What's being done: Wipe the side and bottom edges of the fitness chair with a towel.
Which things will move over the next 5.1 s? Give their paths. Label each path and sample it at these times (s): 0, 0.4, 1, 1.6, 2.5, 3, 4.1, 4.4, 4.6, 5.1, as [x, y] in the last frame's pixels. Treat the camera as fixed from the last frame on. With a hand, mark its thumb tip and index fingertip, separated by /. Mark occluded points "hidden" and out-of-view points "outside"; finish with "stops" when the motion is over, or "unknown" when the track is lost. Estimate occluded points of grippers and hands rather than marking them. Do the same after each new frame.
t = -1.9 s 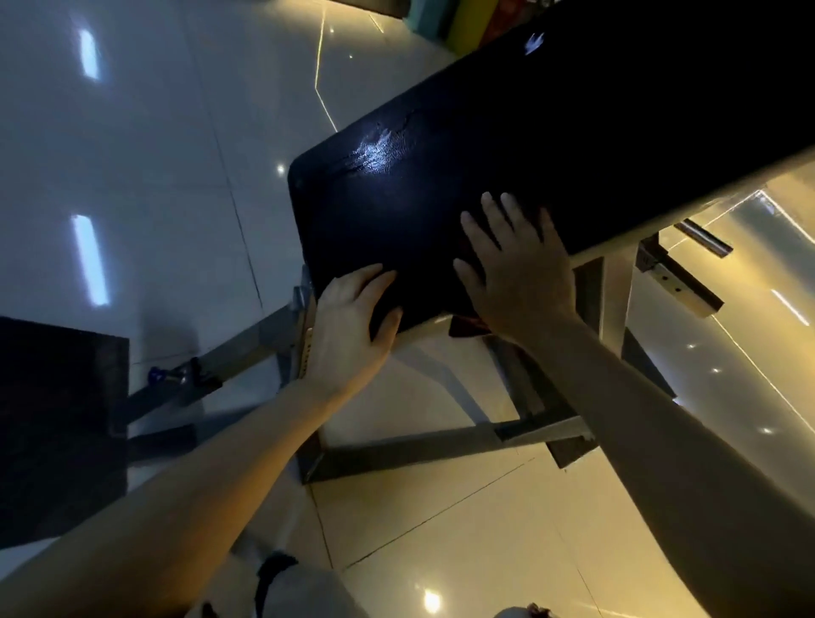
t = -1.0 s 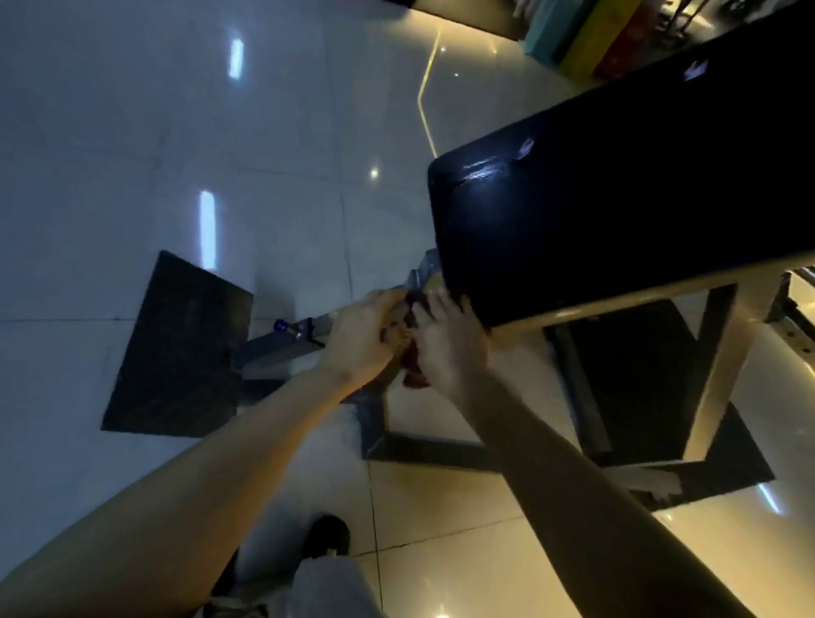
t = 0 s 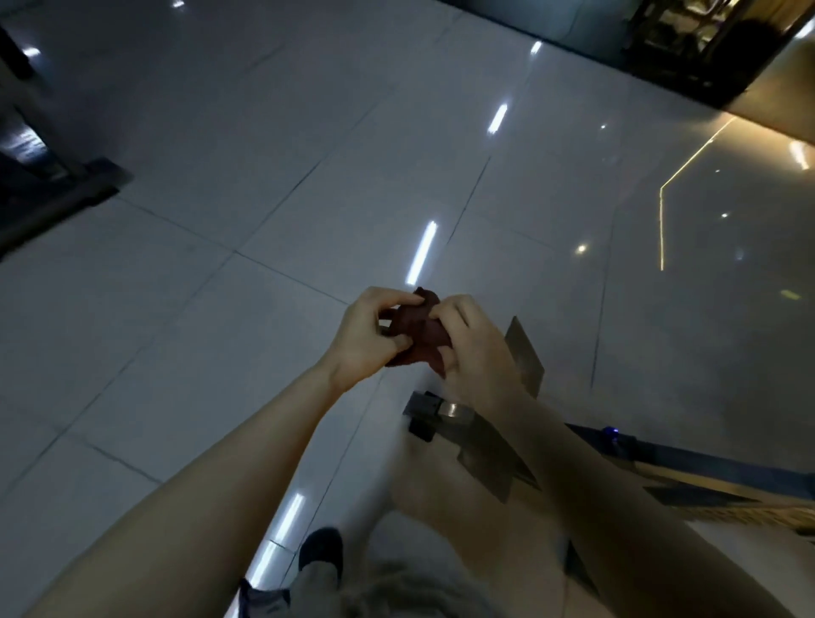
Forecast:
dark red towel: [418, 331] [496, 210] [671, 177] outside outside outside outside outside outside outside
left hand: [405, 343]/[419, 303] [486, 218]/[499, 198] [663, 169]/[681, 163] outside outside outside outside outside stops
right hand: [439, 353]/[432, 319] [490, 231]/[503, 204] [667, 184]/[692, 168] outside outside outside outside outside outside outside

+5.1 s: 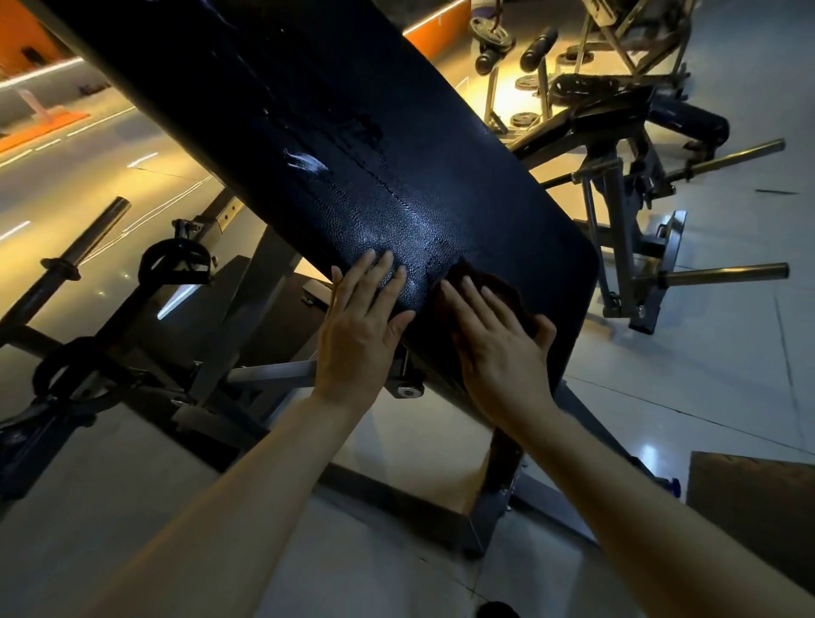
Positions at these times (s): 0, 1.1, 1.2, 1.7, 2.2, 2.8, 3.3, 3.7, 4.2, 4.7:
dark red towel: [484, 306] [443, 275] [443, 279] [438, 237] [523, 338] [495, 304] [390, 237] [324, 195] [330, 149] [337, 130]
left hand: [409, 300]/[398, 264] [360, 278]/[341, 242] [361, 277]/[342, 242] [366, 276]/[343, 245] [417, 336]/[413, 304] [414, 335]/[407, 304] [308, 254]/[296, 215] [255, 223]/[253, 180] [219, 181]/[211, 130] [244, 190]/[217, 135]
right hand: [454, 331]/[448, 284] [422, 321]/[411, 269] [429, 321]/[414, 272] [419, 267]/[404, 220] [506, 372]/[496, 320] [464, 328]/[460, 282] [362, 271]/[352, 218] [301, 223]/[289, 171] [301, 158]/[284, 112] [319, 132]/[311, 87]

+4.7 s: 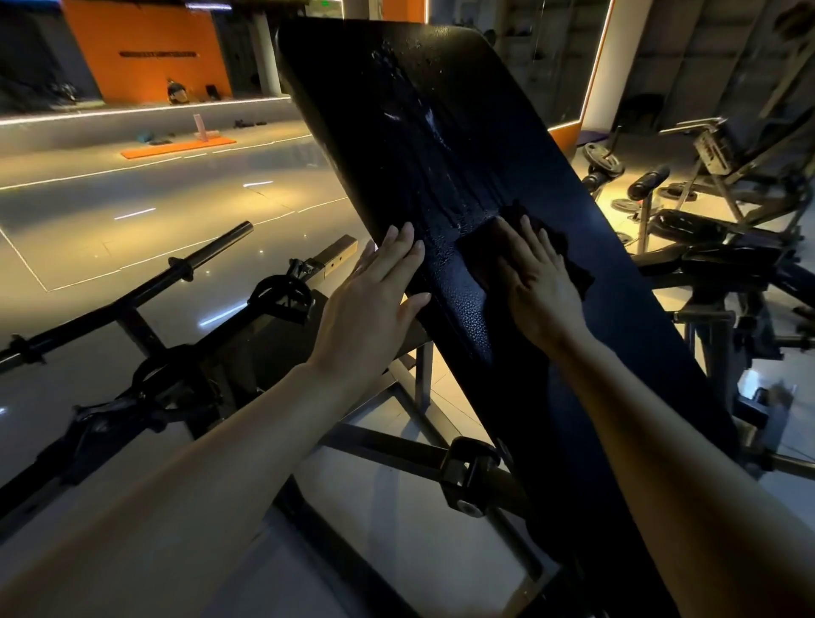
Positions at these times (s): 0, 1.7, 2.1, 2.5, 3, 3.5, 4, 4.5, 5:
dark red towel: [516, 255] [451, 201] [465, 218] [481, 235] [493, 190] [464, 151] [435, 101] [402, 75] [358, 39]
right hand: [500, 254]/[503, 212] [422, 208]/[421, 157] unknown

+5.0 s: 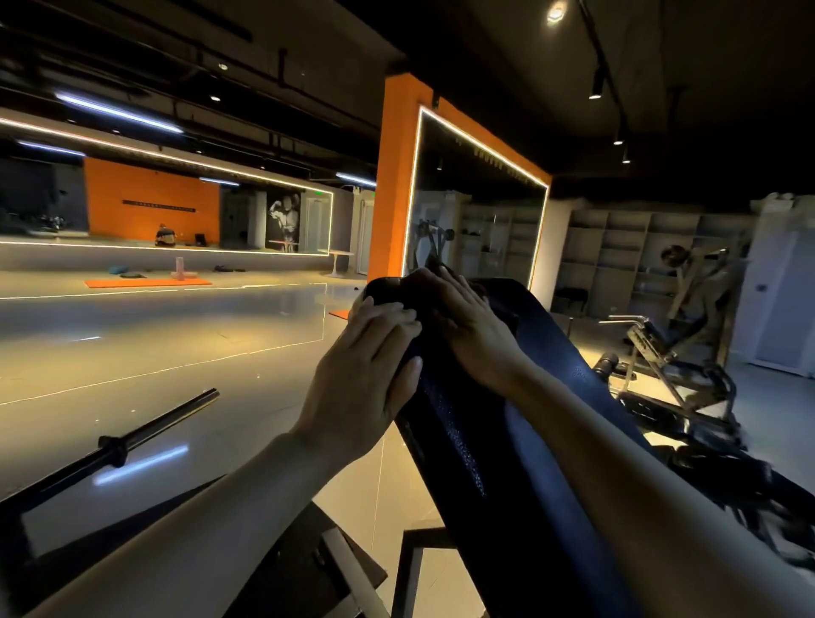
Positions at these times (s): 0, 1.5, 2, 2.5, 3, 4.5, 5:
dark red towel: [439, 299] [487, 407] [515, 444] [541, 461] [557, 461] [529, 385] [488, 392]
left hand: [419, 344]/[413, 323] [454, 471]/[399, 363] [449, 482]/[408, 374] [492, 533]/[467, 430] [489, 521]/[454, 434] [509, 500]/[453, 412] [493, 515]/[419, 388]
right hand: [432, 305]/[421, 265] [462, 435]/[442, 373] [487, 499]/[470, 411] [526, 504]/[502, 426] [542, 486]/[529, 417] [509, 384]/[506, 340] [466, 396]/[460, 340]

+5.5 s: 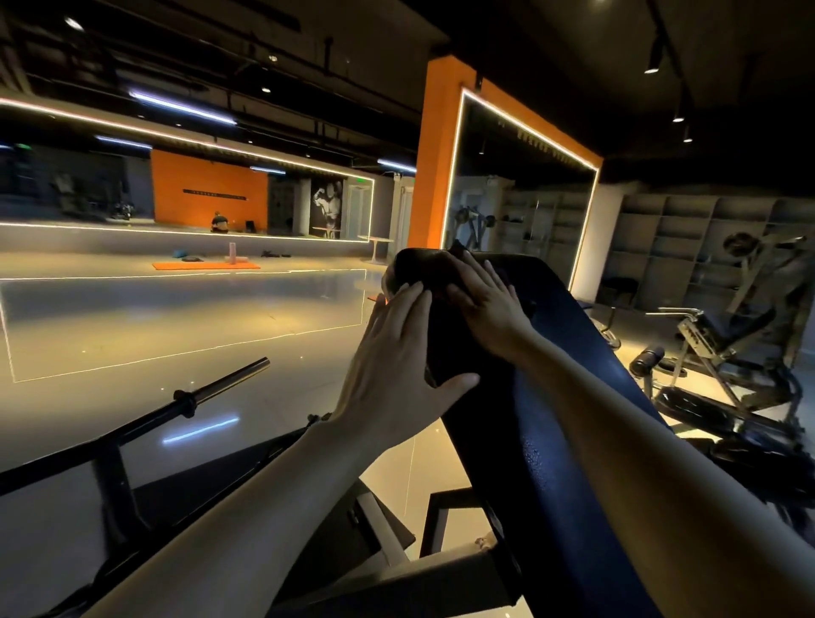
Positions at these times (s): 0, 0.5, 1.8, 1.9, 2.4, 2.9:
dark red towel: [452, 278] [518, 361] outside outside outside outside
left hand: [478, 366]/[427, 272] [498, 409]/[455, 327] outside/[575, 609] outside outside outside
right hand: [451, 284]/[447, 249] [491, 370]/[485, 326] outside/[681, 588] outside/[708, 569] outside outside

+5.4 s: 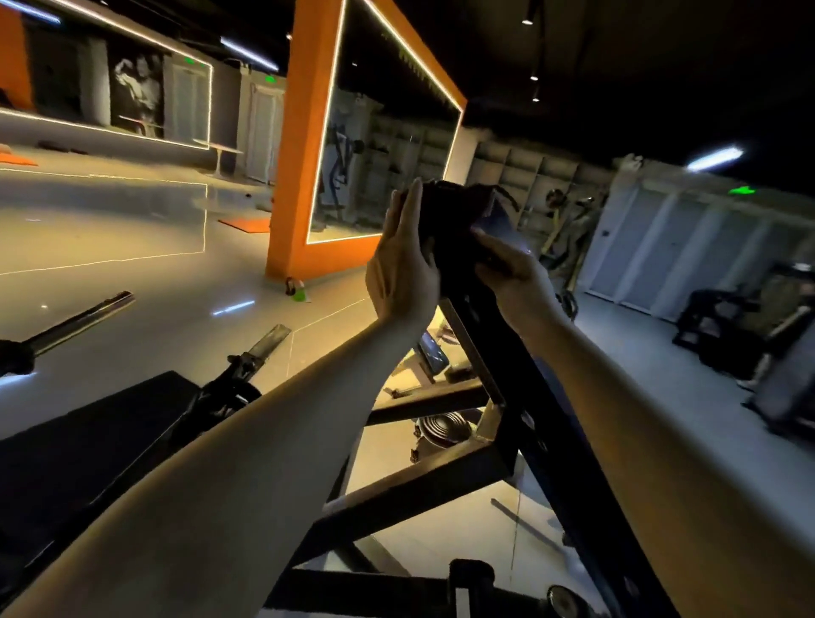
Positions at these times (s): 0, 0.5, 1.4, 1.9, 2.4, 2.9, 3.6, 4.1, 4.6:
dark red towel: [456, 217] [422, 183] [390, 179] [398, 199] [396, 201] [393, 193] [447, 281] [458, 304] [456, 298]
left hand: [431, 225]/[408, 184] [429, 214]/[406, 189] [406, 214]/[391, 187] [416, 217]/[401, 195] [422, 208]/[390, 185] [416, 211]/[398, 191] [464, 294]/[448, 281] [471, 317]/[450, 290] [468, 321]/[458, 295]
right hand: [479, 267]/[472, 235] [469, 254]/[461, 239] [478, 258]/[470, 232] [479, 258]/[473, 232] [478, 263]/[472, 239] [484, 268]/[476, 237] [492, 281]/[479, 244] [522, 322]/[508, 289] [523, 320]/[514, 289]

